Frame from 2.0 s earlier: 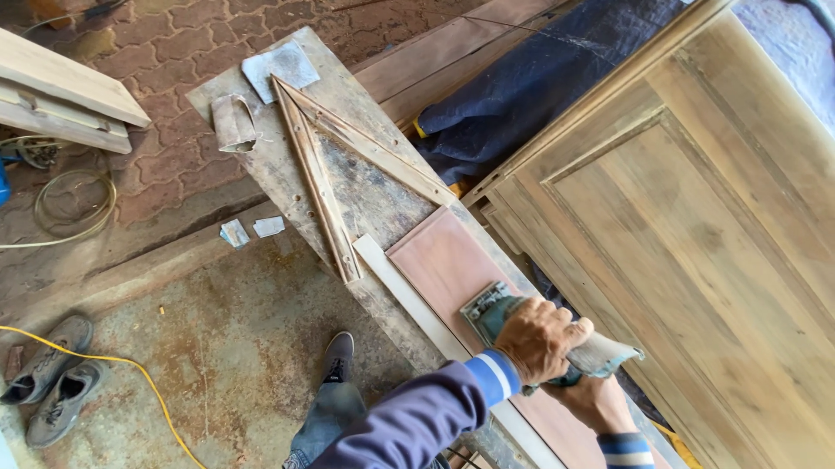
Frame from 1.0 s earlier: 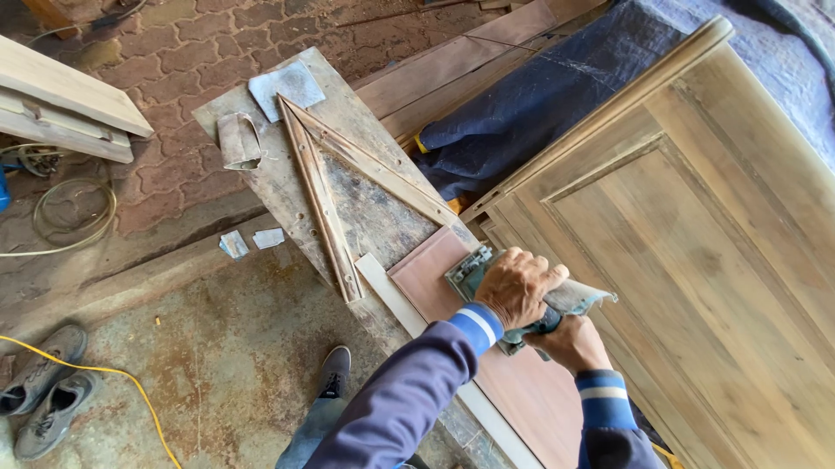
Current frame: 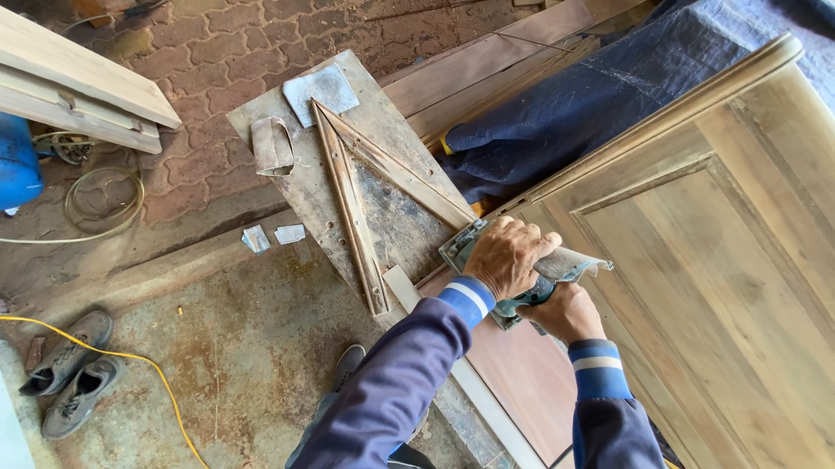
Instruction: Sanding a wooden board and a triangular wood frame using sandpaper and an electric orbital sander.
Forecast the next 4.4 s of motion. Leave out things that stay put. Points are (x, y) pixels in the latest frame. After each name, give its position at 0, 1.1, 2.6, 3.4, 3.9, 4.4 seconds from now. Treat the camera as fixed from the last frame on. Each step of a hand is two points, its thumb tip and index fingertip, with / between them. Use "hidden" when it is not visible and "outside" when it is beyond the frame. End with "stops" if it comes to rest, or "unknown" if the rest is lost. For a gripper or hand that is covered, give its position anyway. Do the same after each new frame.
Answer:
teal electric orbital sander: (506, 280) (632, 448) (569, 368) (501, 256) (519, 271) (509, 265)
folded worn sandpaper sheet: (570, 263) outside (651, 385) (558, 239) (584, 267) (567, 250)
left hand: (534, 260)/(555, 236) outside/(716, 458) (618, 367)/(635, 350) (524, 233)/(546, 212) (552, 260)/(573, 238) (531, 243)/(555, 222)
right hand: (519, 310)/(534, 299) outside/(664, 468) (579, 408)/(592, 391) (506, 285)/(520, 278) (522, 304)/(536, 300) (509, 292)/(527, 285)

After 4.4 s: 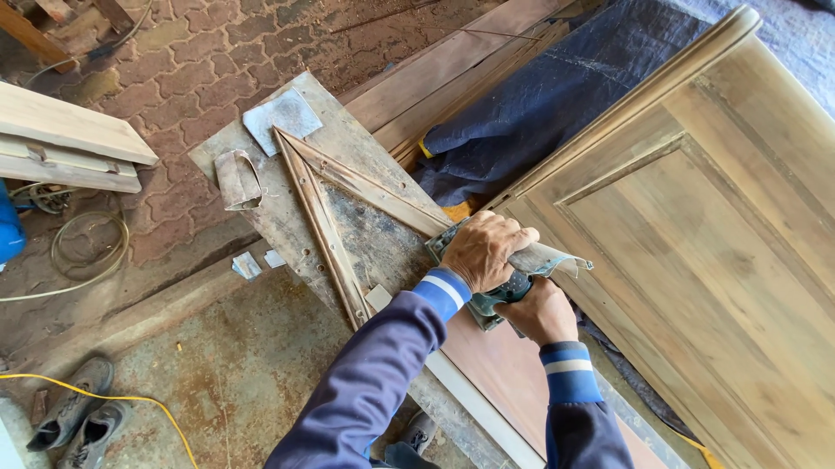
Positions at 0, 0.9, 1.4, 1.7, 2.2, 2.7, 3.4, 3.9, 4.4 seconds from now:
teal electric orbital sander: (493, 280) (553, 364) (500, 314) (465, 298) (530, 348) (592, 442) outside outside outside
folded worn sandpaper sheet: (548, 259) (635, 385) (560, 301) (505, 278) (571, 335) (666, 460) outside outside outside
left hand: (512, 255)/(533, 233) (609, 367)/(618, 355) (525, 296)/(544, 278) (471, 278)/(499, 259) (559, 325)/(566, 314) (639, 439)/(658, 432) outside outside outside
right hand: (496, 307)/(514, 297) (566, 406)/(581, 389) (507, 343)/(524, 339) (471, 323)/(479, 319) (521, 367)/(526, 365) (583, 464)/(595, 460) unknown

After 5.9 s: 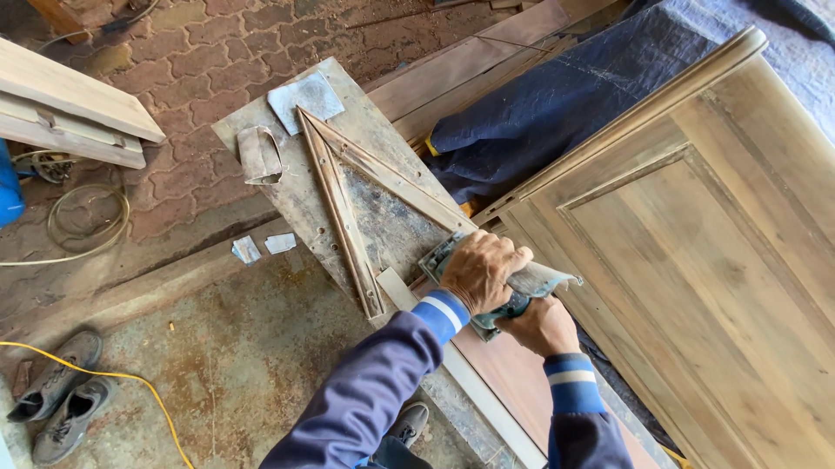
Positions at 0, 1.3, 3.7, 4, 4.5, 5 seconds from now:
teal electric orbital sander: (489, 289) (575, 417) (621, 460) (624, 450) (556, 344) (497, 252)
folded worn sandpaper sheet: (541, 279) (667, 468) outside outside (617, 337) (542, 224)
left hand: (510, 272)/(524, 254) (627, 461)/(648, 427) outside (680, 457)/(682, 451) (587, 324)/(594, 315) (511, 220)/(522, 204)
right hand: (498, 322)/(512, 312) outside outside outside (563, 379)/(581, 361) (504, 287)/(519, 280)

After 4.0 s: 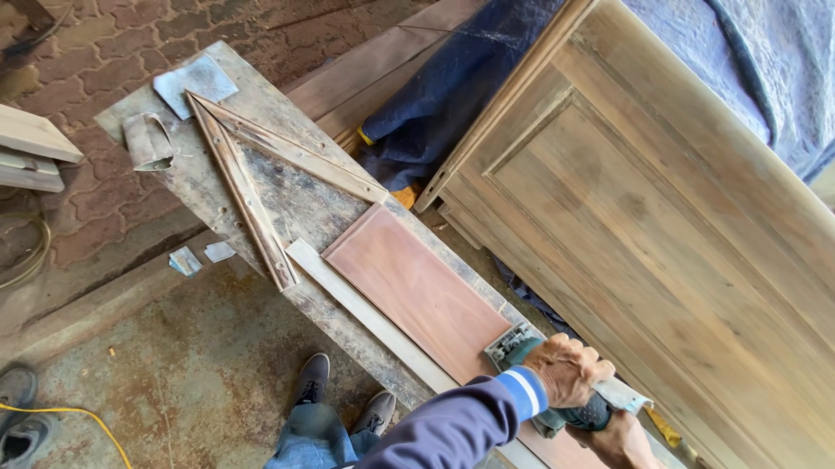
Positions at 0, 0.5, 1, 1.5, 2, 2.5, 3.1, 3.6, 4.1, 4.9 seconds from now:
teal electric orbital sander: (555, 384) (474, 292) (405, 210) (369, 237) (399, 217) (423, 198) (412, 202) (371, 238) (405, 313) (350, 259)
folded worn sandpaper sheet: (620, 395) (519, 271) (438, 174) (400, 204) (434, 185) (459, 164) (445, 169) (401, 206) (440, 290) (378, 224)
left hand: (594, 377)/(597, 371) (493, 264)/(498, 255) (411, 176)/(418, 158) (369, 209)/(374, 192) (402, 192)/(410, 170) (432, 168)/(439, 147) (416, 173)/(424, 153) (369, 207)/(379, 187) (411, 289)/(418, 274) (346, 228)/(355, 206)
right hand: (568, 426)/(586, 406) (487, 325)/(506, 306) (417, 243)/(434, 236) (384, 267)/(399, 249) (410, 249)/(430, 222) (435, 234)/(450, 221) (423, 237)/(440, 222) (385, 271)/(407, 253) (413, 349)/(435, 327) (364, 287)/(382, 268)

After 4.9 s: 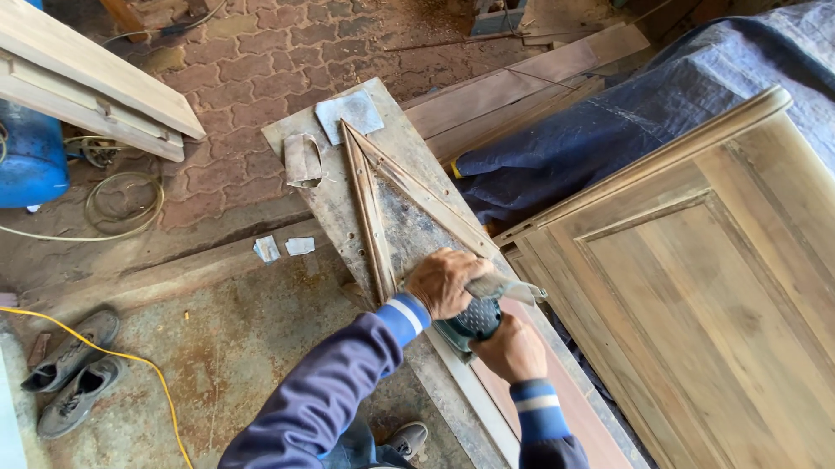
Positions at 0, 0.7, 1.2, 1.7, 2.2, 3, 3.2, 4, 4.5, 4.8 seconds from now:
teal electric orbital sander: (466, 313) (532, 363) (504, 312) (490, 289) (551, 352) (518, 270) (528, 287) (560, 345) (522, 266) (534, 282)
folded worn sandpaper sheet: (505, 288) (587, 351) (553, 293) (534, 264) (616, 345) (566, 248) (578, 266) (622, 332) (571, 240) (584, 258)
left hand: (471, 283)/(485, 264) (557, 340)/(562, 328) (517, 288)/(527, 272) (500, 261)/(513, 245) (586, 335)/(592, 320) (533, 247)/(546, 228) (543, 266)/(558, 245) (586, 326)/(595, 310) (536, 234)/(549, 218) (549, 254)/(561, 237)
right hand: (473, 343)/(490, 326) (536, 401)/(556, 382) (508, 347)/(527, 327) (496, 322)/(516, 308) (560, 387)/(580, 372) (523, 305)/(541, 299) (534, 323)/(550, 318) (563, 378)/(583, 364) (526, 299)/(546, 291) (537, 318)/(556, 311)

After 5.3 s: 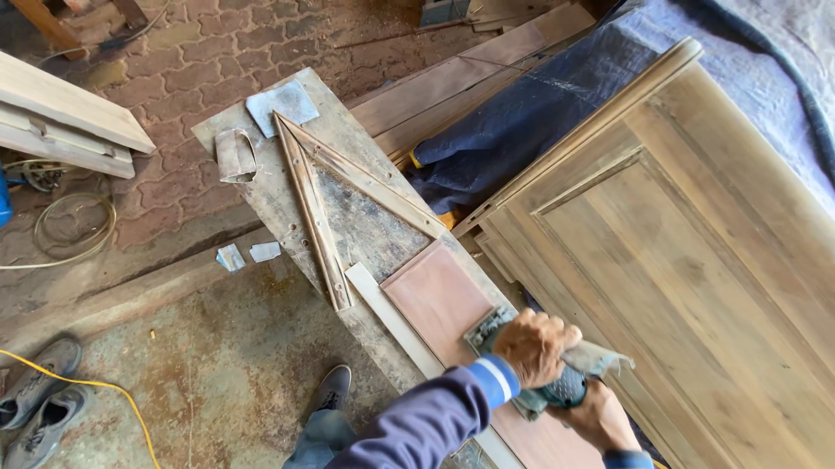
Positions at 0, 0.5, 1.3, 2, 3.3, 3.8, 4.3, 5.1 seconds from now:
teal electric orbital sander: (538, 369) (516, 374) (452, 330) (553, 462) outside outside stops
folded worn sandpaper sheet: (596, 358) (570, 365) (491, 310) (487, 356) outside outside (441, 293) (442, 270)
pale blue sandpaper piece: hidden hidden hidden hidden outside outside (573, 444) (547, 422)
left hand: (563, 354)/(568, 338) (538, 353)/(542, 344) (459, 304)/(475, 290) (471, 355)/(480, 345) outside outside (432, 324)/(436, 302) (431, 299)/(455, 277)
right hand: (548, 407)/(564, 385) (521, 413)/(540, 393) (459, 361)/(475, 348) outside outside outside (555, 468)/(567, 467) (533, 423)/(547, 413)

